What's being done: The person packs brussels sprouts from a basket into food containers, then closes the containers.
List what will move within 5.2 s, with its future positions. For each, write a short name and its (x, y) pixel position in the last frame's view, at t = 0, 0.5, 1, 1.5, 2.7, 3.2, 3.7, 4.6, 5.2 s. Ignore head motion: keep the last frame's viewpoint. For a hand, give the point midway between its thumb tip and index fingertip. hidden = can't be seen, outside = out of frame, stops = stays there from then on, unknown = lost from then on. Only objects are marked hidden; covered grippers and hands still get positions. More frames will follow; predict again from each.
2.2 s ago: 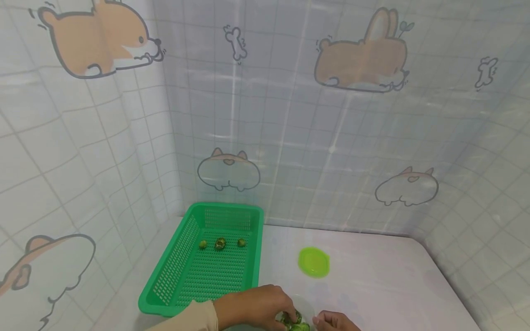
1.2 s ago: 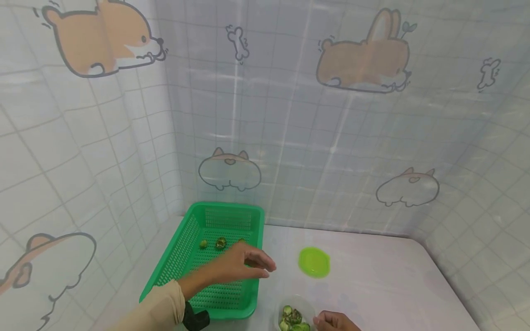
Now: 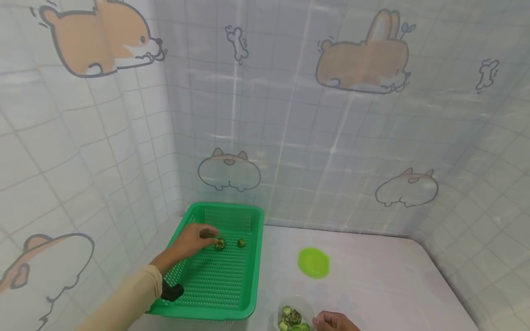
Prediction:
small light green brussels sprout: hidden hidden hidden hidden (224, 241) (245, 248) (264, 262) (295, 303) (293, 316)
left hand: (209, 239) (204, 240) (199, 243) (197, 246) (218, 244) (238, 251) (258, 266) (291, 310) (289, 326)

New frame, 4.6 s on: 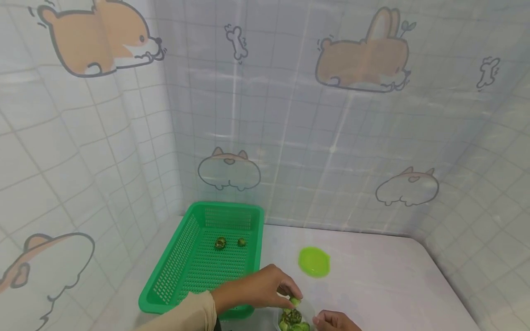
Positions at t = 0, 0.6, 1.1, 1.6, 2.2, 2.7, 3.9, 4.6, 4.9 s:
small light green brussels sprout: (295, 302) (293, 315) stops
large dark green brussels sprout: (220, 243) (220, 243) (220, 243) (220, 243) (220, 243) (220, 243) (220, 242) (234, 239) (246, 240)
left hand: (291, 309) (289, 325) (289, 319) (271, 286) (240, 252) (220, 238) (214, 245) (229, 242) (240, 244)

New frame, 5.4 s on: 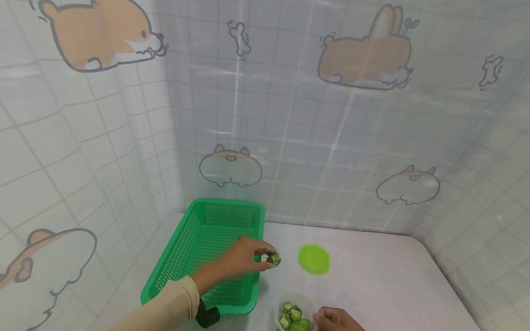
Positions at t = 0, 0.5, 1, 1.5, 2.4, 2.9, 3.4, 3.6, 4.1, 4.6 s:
large dark green brussels sprout: (274, 259) (298, 298) (305, 311) stops
left hand: (267, 263) (294, 304) (302, 319) (303, 321) (286, 274) (256, 243) (242, 235) (239, 234) (237, 235) (237, 240)

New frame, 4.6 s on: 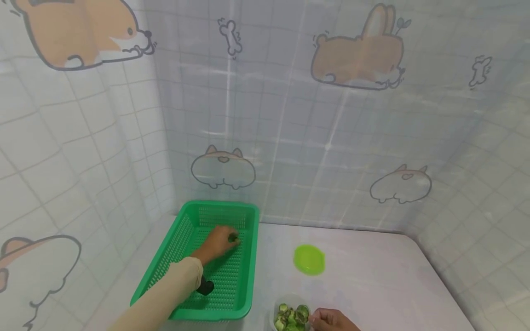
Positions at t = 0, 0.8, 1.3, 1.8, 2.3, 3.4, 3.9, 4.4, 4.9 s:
small olive green brussels sprout: (233, 238) (232, 238) (237, 240) (244, 243) (258, 256) (290, 311) (289, 313) (289, 314) (293, 316)
left hand: (231, 242) (229, 243) (231, 243) (236, 248) (250, 262) (287, 319) (284, 323) (286, 320) (298, 291)
right hand: (306, 329) (306, 329) (306, 330) (306, 330) (305, 330) (305, 330) (305, 330) (307, 330) (313, 319)

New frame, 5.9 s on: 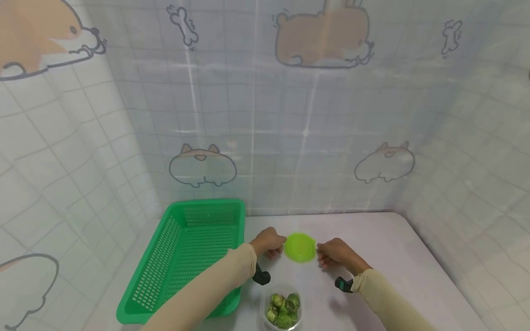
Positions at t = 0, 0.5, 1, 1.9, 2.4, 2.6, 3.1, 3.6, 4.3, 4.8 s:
round lime green lid: (300, 247) (301, 249) (299, 250) (291, 262) (286, 285) (284, 294) (284, 305) stops
left hand: (275, 247) (276, 255) (277, 254) (264, 276) (255, 299) (254, 307) (253, 315) stops
right hand: (312, 254) (310, 256) (308, 256) (301, 269) (298, 291) (298, 300) (297, 311) stops

